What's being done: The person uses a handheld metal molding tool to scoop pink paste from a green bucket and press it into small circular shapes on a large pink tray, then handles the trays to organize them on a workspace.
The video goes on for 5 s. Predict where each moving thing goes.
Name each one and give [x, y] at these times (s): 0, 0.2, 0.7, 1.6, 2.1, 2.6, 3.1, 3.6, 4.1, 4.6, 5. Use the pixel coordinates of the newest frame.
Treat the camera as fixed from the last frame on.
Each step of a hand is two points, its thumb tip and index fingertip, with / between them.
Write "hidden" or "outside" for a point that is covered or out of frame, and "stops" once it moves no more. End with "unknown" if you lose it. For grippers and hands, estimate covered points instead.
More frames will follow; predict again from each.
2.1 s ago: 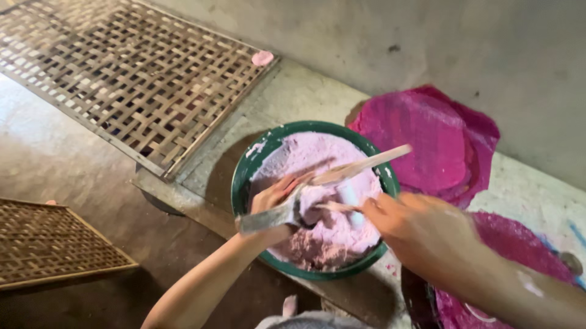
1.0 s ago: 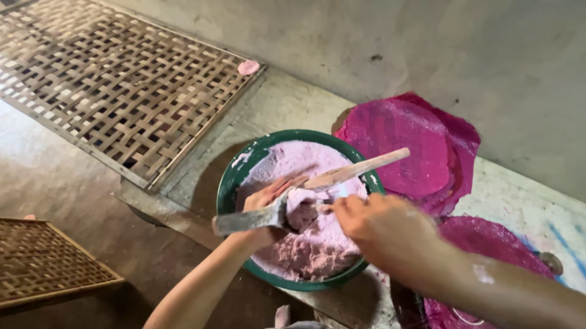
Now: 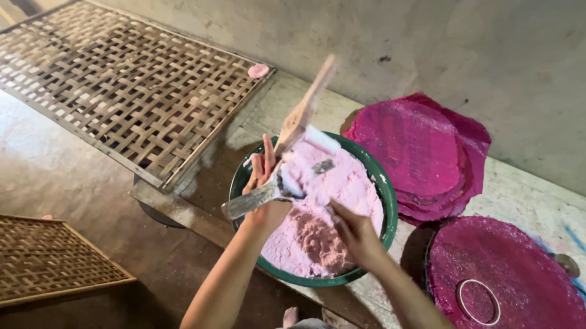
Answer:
molding press base with brass barrel: [287, 183] [264, 160] [416, 264] outside outside [546, 301] [553, 309] [530, 296] [542, 294] [555, 297] outside
wooden press handle with white plunger: [295, 126] [273, 123] [544, 224] outside outside [574, 294] [577, 298] [557, 292] [571, 291] outside outside
wooden spatula stick: [322, 208] [297, 222] [292, 215] stops
thin white ring mold: [479, 302] [479, 302] [479, 302] [479, 302] [479, 302] [479, 302] [479, 302] [479, 302] [479, 302] [479, 302] [492, 306]
left hand: [287, 182]/[290, 160] [270, 181]/[251, 138] [420, 293]/[431, 270] outside [535, 254]/[559, 240] [486, 223]/[500, 222] [490, 229]/[504, 229] [477, 215]/[491, 219] [491, 212]/[509, 218] [496, 224]/[493, 213] outside/[514, 270]
right hand: [337, 222]/[333, 203] [325, 249]/[318, 233] [580, 249]/[534, 184] outside outside outside/[583, 328] outside outside outside outside outside

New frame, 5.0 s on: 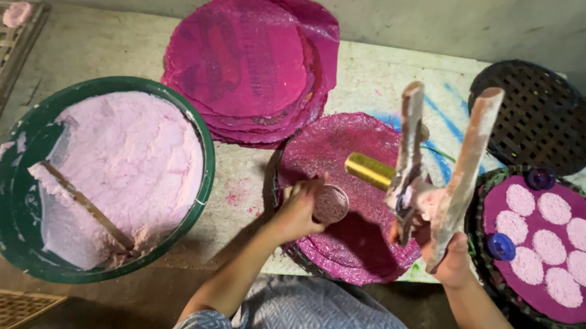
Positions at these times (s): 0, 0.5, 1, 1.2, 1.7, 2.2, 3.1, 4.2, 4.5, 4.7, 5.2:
molding press base with brass barrel: [403, 187] [403, 182] [316, 166] [304, 166] [310, 153] [315, 161] [358, 143] [343, 270] [284, 279] [148, 227] outside
wooden press handle with white plunger: [453, 199] [445, 191] [329, 146] [316, 148] [325, 139] [328, 149] [384, 148] [416, 314] [342, 297] [293, 280] outside
thin white ring mold: [330, 204] [314, 173] [307, 170] [307, 170] [307, 170] [307, 170] [308, 171] [326, 140] stops
left hand: [327, 230]/[324, 169] [321, 188]/[301, 129] [238, 104]/[260, 110] [230, 111]/[248, 115] [251, 101]/[262, 105] [257, 108]/[267, 115] [300, 195]/[306, 137] [356, 319]/[375, 287] [271, 272]/[279, 256] [167, 260]/[184, 245] [5, 214]/[1, 200]
right hand: [464, 237]/[418, 202] [458, 228]/[406, 207] [357, 148]/[362, 186] [341, 152]/[356, 189] [347, 147]/[355, 162] [350, 152]/[364, 182] [410, 171]/[377, 181] outside/[446, 282] [358, 318]/[377, 293] [312, 286]/[316, 249] [63, 206]/[53, 182]

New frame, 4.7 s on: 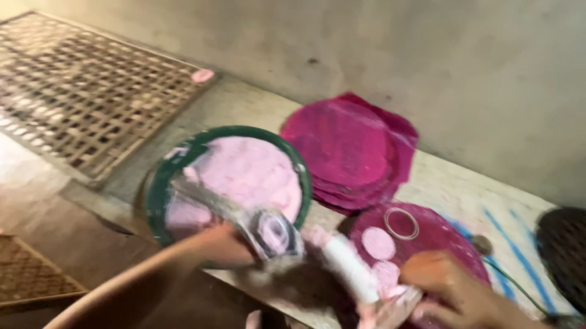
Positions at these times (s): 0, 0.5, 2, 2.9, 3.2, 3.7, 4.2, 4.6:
molding press base with brass barrel: [268, 231] [148, 176] [194, 192] [170, 182] [199, 191] [200, 189] [175, 171] [188, 169]
wooden press handle with white plunger: [389, 309] [172, 119] [222, 159] [191, 146] [233, 163] [232, 159] [195, 122] [191, 115]
wooden spatula stick: [203, 196] [203, 196] [233, 182] [242, 182] [225, 190] [214, 188] [207, 174] [234, 189]
left hand: [275, 262]/[284, 257] [175, 189]/[176, 179] [201, 198]/[198, 166] [188, 188]/[190, 177] [208, 196]/[214, 179] [209, 194]/[210, 168] [185, 170]/[169, 142] [194, 169]/[179, 139]
right hand: [411, 315]/[412, 291] [222, 194]/[223, 177] [254, 186]/[252, 187] [277, 199]/[266, 187] [226, 200]/[225, 195] [223, 196]/[225, 191] [209, 196]/[204, 173] [237, 202]/[238, 187]

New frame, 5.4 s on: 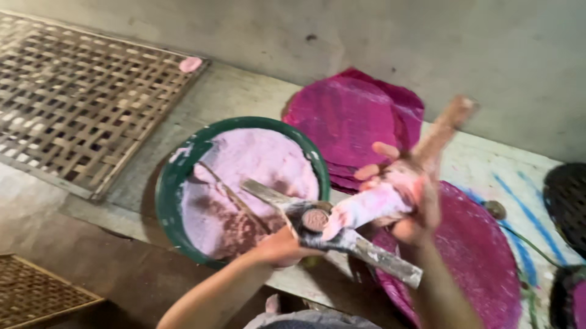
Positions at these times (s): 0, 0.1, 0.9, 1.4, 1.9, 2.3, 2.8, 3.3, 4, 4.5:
molding press base with brass barrel: [316, 226] [344, 238] [473, 255] [552, 250] [530, 240] [535, 249] [533, 258] [508, 257] [460, 250] [429, 236]
wooden press handle with white plunger: [412, 178] [463, 206] [547, 272] outside outside outside outside [560, 286] [494, 243] [450, 229]
thin white ring mold: [417, 207] [417, 207] [417, 207] [417, 207] [418, 248] [432, 250] [432, 250] [433, 249] [430, 243] [430, 243]
round tray with pink liner: [449, 260] [449, 260] [449, 260] [441, 268] [472, 254] [463, 266] [469, 258] stops
left hand: [329, 250]/[336, 222] [355, 260]/[357, 235] [448, 258]/[463, 242] [384, 217]/[381, 208] [414, 273]/[424, 255] [386, 257]/[379, 243] [410, 261]/[393, 219] [437, 271]/[428, 219] [411, 194]/[424, 180] [376, 177]/[388, 175]
right hand: [432, 182]/[394, 147] [464, 222]/[481, 164] outside/[503, 281] outside/[536, 287] [534, 315]/[515, 275] [534, 326]/[522, 286] outside/[529, 296] outside/[511, 291] [533, 270]/[503, 288] [481, 249]/[468, 264]

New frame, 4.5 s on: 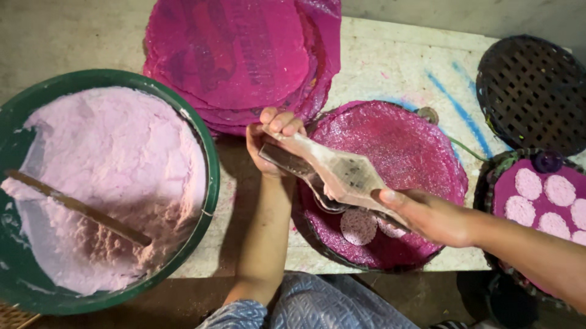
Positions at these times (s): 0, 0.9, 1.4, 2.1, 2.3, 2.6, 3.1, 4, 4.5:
molding press base with brass barrel: [327, 190] [325, 187] [338, 183] [404, 167] [441, 174] [452, 179] [360, 174] [337, 135] [336, 148]
wooden press handle with white plunger: [350, 175] [345, 173] [357, 167] [456, 180] [494, 188] [505, 194] [390, 154] [351, 123] [353, 136]
thin white ring mold: [331, 196] [331, 196] [331, 196] [332, 194] [339, 186] [337, 154] [331, 154] stops
left hand: [250, 131]/[265, 124] [257, 118]/[273, 117] [265, 113]/[286, 112] [331, 224]/[330, 169] [338, 208]/[333, 156] [341, 170]/[338, 117] [276, 98]/[327, 90] [264, 80]/[282, 86] [272, 94]/[286, 97]
right hand: [382, 195]/[377, 199] [375, 192]/[372, 217] [384, 185]/[388, 205] [481, 226]/[423, 195] [513, 237]/[445, 199] [521, 241]/[447, 205] [416, 167]/[394, 197] [375, 133]/[382, 148] [377, 141]/[387, 172]

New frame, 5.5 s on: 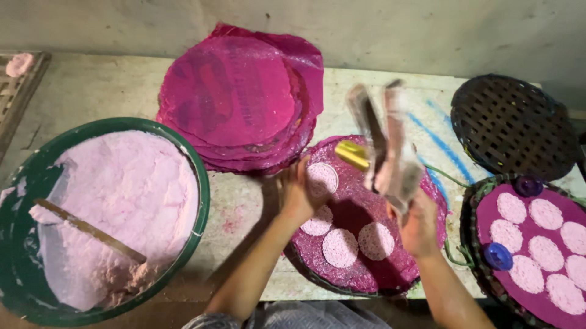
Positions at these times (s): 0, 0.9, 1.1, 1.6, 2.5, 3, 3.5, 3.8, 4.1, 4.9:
molding press base with brass barrel: [374, 160] [450, 212] [352, 207] outside outside outside outside [0, 270] [18, 286] outside
wooden press handle with white plunger: [401, 172] [477, 220] [383, 222] outside outside outside outside [11, 208] [43, 231] outside
wooden spatula stick: [90, 230] [90, 230] [90, 230] [90, 230] [61, 235] [40, 223] [75, 254] [54, 237] [52, 272] [23, 246]
thin white ring mold: [320, 180] [337, 203] [328, 210] [328, 210] [328, 210] [328, 210] [328, 210] [328, 210] hidden hidden
left hand: [326, 196]/[306, 155] [337, 235]/[332, 201] [324, 251]/[321, 208] outside outside outside outside outside [37, 288]/[21, 252] outside
right hand: [421, 202]/[388, 198] [476, 263]/[435, 236] [392, 277]/[392, 245] outside [50, 271]/[68, 244] [26, 232]/[32, 231] [56, 274]/[58, 260] [16, 255]/[6, 244] [29, 298]/[12, 280] [5, 279]/outside

